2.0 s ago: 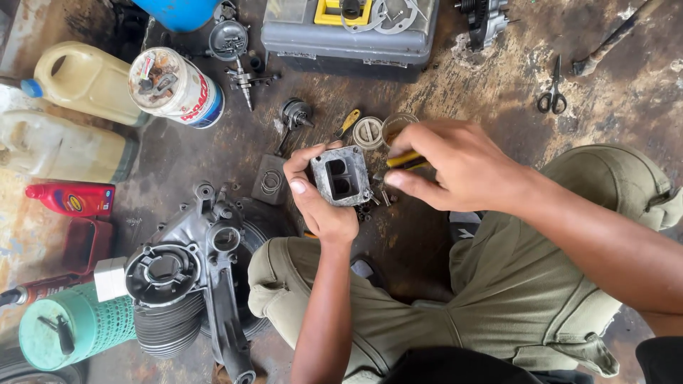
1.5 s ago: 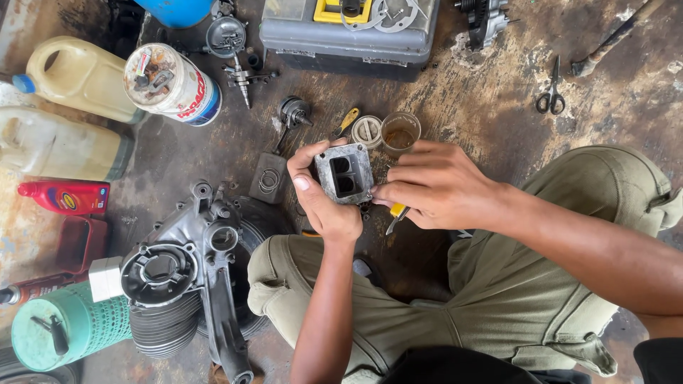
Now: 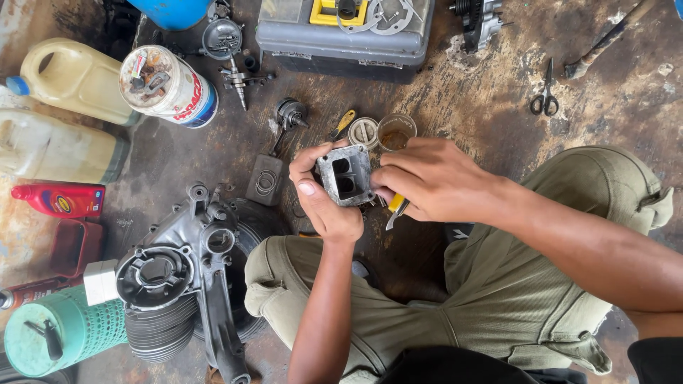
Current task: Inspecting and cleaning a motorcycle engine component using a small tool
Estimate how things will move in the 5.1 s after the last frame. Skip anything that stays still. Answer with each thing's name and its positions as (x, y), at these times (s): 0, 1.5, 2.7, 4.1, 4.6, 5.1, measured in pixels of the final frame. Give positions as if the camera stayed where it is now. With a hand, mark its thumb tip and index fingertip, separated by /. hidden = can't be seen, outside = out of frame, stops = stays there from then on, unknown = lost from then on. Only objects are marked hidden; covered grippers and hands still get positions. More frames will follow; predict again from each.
square metal reed valve block: (346, 176) (364, 183) (338, 178) (346, 178) stops
yellow utility knife: (398, 206) (429, 160) (394, 165) stops
left hand: (302, 185)/(336, 152) (395, 216)/(334, 144) (373, 170)/(307, 154) (376, 164)/(317, 154) stops
right hand: (379, 182)/(383, 188) (405, 174)/(397, 179) (387, 172)/(371, 140) (393, 166)/(365, 141) stops

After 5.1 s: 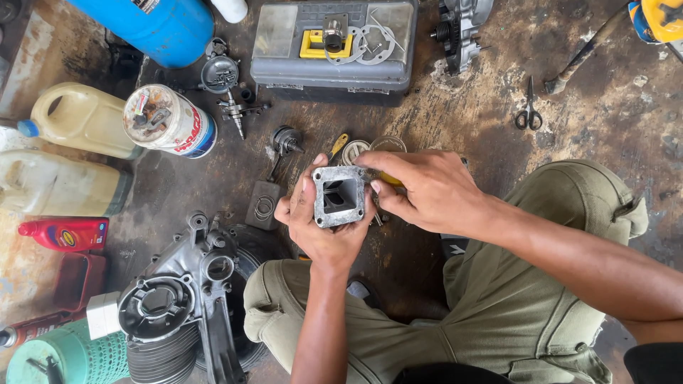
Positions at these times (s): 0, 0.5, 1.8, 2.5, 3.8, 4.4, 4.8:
yellow utility knife: (388, 178) (390, 178) (398, 180) (399, 181) (398, 185) stops
left hand: (368, 182)/(310, 174) (371, 195)/(313, 168) (368, 210)/(312, 169) stops
right hand: (384, 181)/(356, 156) (386, 180)/(361, 159) (391, 185)/(369, 155) (392, 191)/(383, 161) (388, 193)/(397, 180) (388, 196)/(399, 182) (391, 198)/(399, 182)

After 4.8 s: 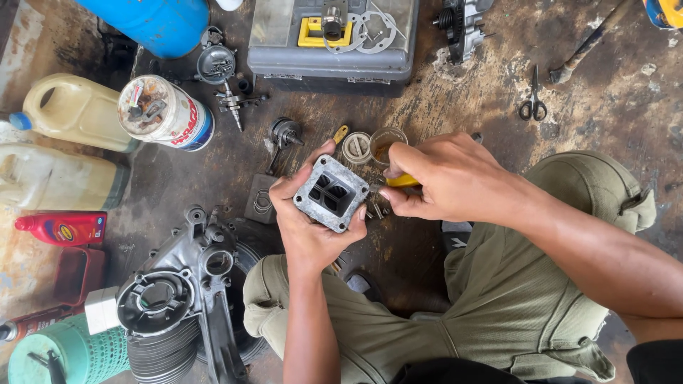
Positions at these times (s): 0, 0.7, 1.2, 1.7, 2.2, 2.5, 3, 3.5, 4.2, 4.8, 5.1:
square metal reed valve block: (331, 194) (336, 194) (343, 195) (336, 197) (342, 198) (345, 198) (344, 199) (347, 201) (359, 203) stops
yellow utility knife: (401, 180) (400, 176) (401, 167) (418, 157) (406, 165) (410, 167) (414, 173) (415, 171) (410, 172) stops
left hand: (367, 204)/(311, 168) (373, 206)/(321, 167) (374, 202)/(325, 171) (370, 203)/(314, 173) (375, 199)/(325, 174) (376, 199)/(328, 175) (375, 198)/(326, 174) (378, 198)/(329, 177) (381, 193)/(363, 178) (382, 195)/(363, 174) (383, 196)/(351, 175)
right hand: (392, 191)/(400, 174) (390, 184)/(402, 170) (373, 189)/(378, 184) (405, 176)/(402, 182) (381, 182)/(385, 189) (382, 190)/(381, 189) (387, 185)/(381, 189) (396, 185)/(384, 185) (387, 185)/(385, 185) (387, 183)/(386, 184) (388, 159)/(380, 178)

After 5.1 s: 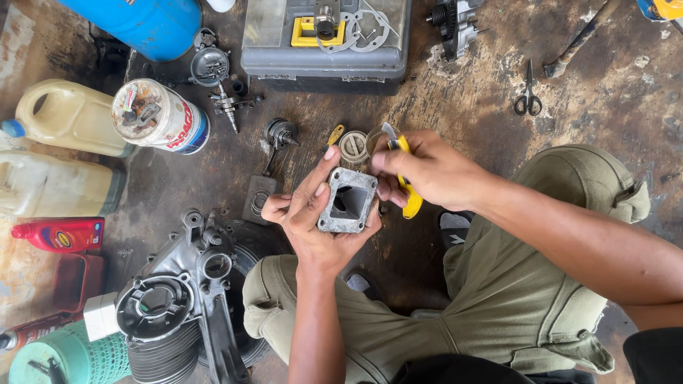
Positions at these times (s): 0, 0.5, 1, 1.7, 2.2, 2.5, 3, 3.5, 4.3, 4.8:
square metal reed valve block: (348, 201) (341, 199) (351, 197) (352, 193) (341, 191) (340, 190) (339, 191) (344, 194) (337, 190) (356, 195)
yellow utility knife: (404, 173) (406, 167) (401, 162) (399, 167) (414, 174) (401, 202) (420, 152) (411, 159) (383, 165) (395, 170)
left hand: (376, 194)/(342, 174) (378, 191)/(320, 178) (374, 186)/(335, 177) (372, 182)/(333, 170) (371, 185)/(318, 170) (369, 194)/(317, 167) (371, 201)/(319, 170) (382, 212)/(314, 165) (351, 198)/(320, 172) (359, 206)/(356, 177)
right hand: (380, 157)/(373, 176) (378, 185)/(372, 183) (384, 184)/(373, 177) (379, 170)/(384, 176) (390, 184)/(375, 178) (391, 176)/(379, 178) (403, 156)/(414, 158) (381, 179)/(381, 180) (405, 171)/(398, 162) (403, 179)/(408, 181)

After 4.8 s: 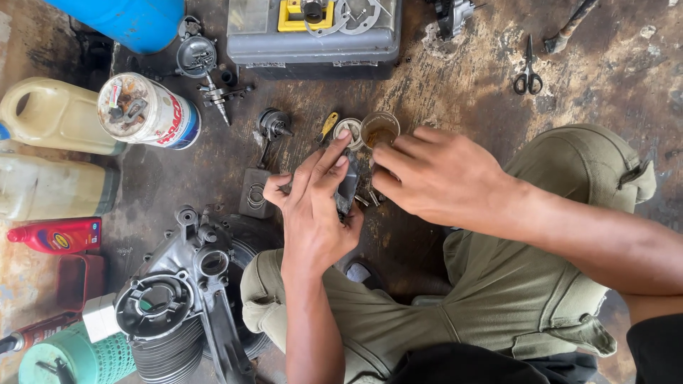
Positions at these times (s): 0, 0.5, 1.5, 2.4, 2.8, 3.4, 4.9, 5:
square metal reed valve block: (347, 187) (344, 187) (338, 187) (333, 186) (338, 188) stops
yellow utility knife: (387, 159) (399, 162) (387, 156) (384, 186) (385, 182) stops
left hand: (351, 197)/(346, 169) (353, 197)/(342, 165) (381, 196)/(321, 156) (382, 214)/(328, 154) (387, 217)/(335, 155) (383, 221)/(337, 155) (385, 223)/(340, 155) (387, 224)/(342, 158)
right hand: (396, 169)/(401, 170) (406, 164)/(394, 158) (384, 169)/(370, 150) (373, 194)/(382, 189) (373, 183)/(386, 181) (378, 185)/(392, 185) (375, 188)/(386, 188) (377, 183)/(388, 182)

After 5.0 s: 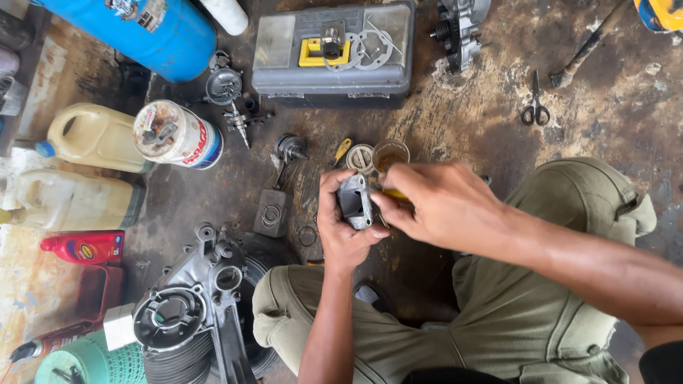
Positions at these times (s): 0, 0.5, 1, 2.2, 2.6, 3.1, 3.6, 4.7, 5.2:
square metal reed valve block: (355, 202) (353, 202) (358, 199) (342, 205) (341, 208) (341, 210) (340, 209) (342, 212) (338, 215)
yellow utility knife: (394, 194) (395, 187) (415, 175) (369, 210) (365, 211) (366, 211) (365, 208) stops
left hand: (396, 234)/(356, 173) (388, 239)/(353, 172) (345, 238)/(354, 168) (356, 216)/(345, 176) (355, 217)/(342, 179) (357, 219)/(345, 180) (356, 216)/(345, 179) (356, 212)/(345, 183) (354, 212)/(343, 185)
right hand: (386, 196)/(397, 196) (383, 190)/(399, 190) (398, 179)/(402, 165) (373, 216)/(390, 222) (370, 212)/(387, 222) (372, 208)/(393, 224) (371, 205)/(391, 221) (372, 201)/(389, 215) (371, 203)/(387, 216)

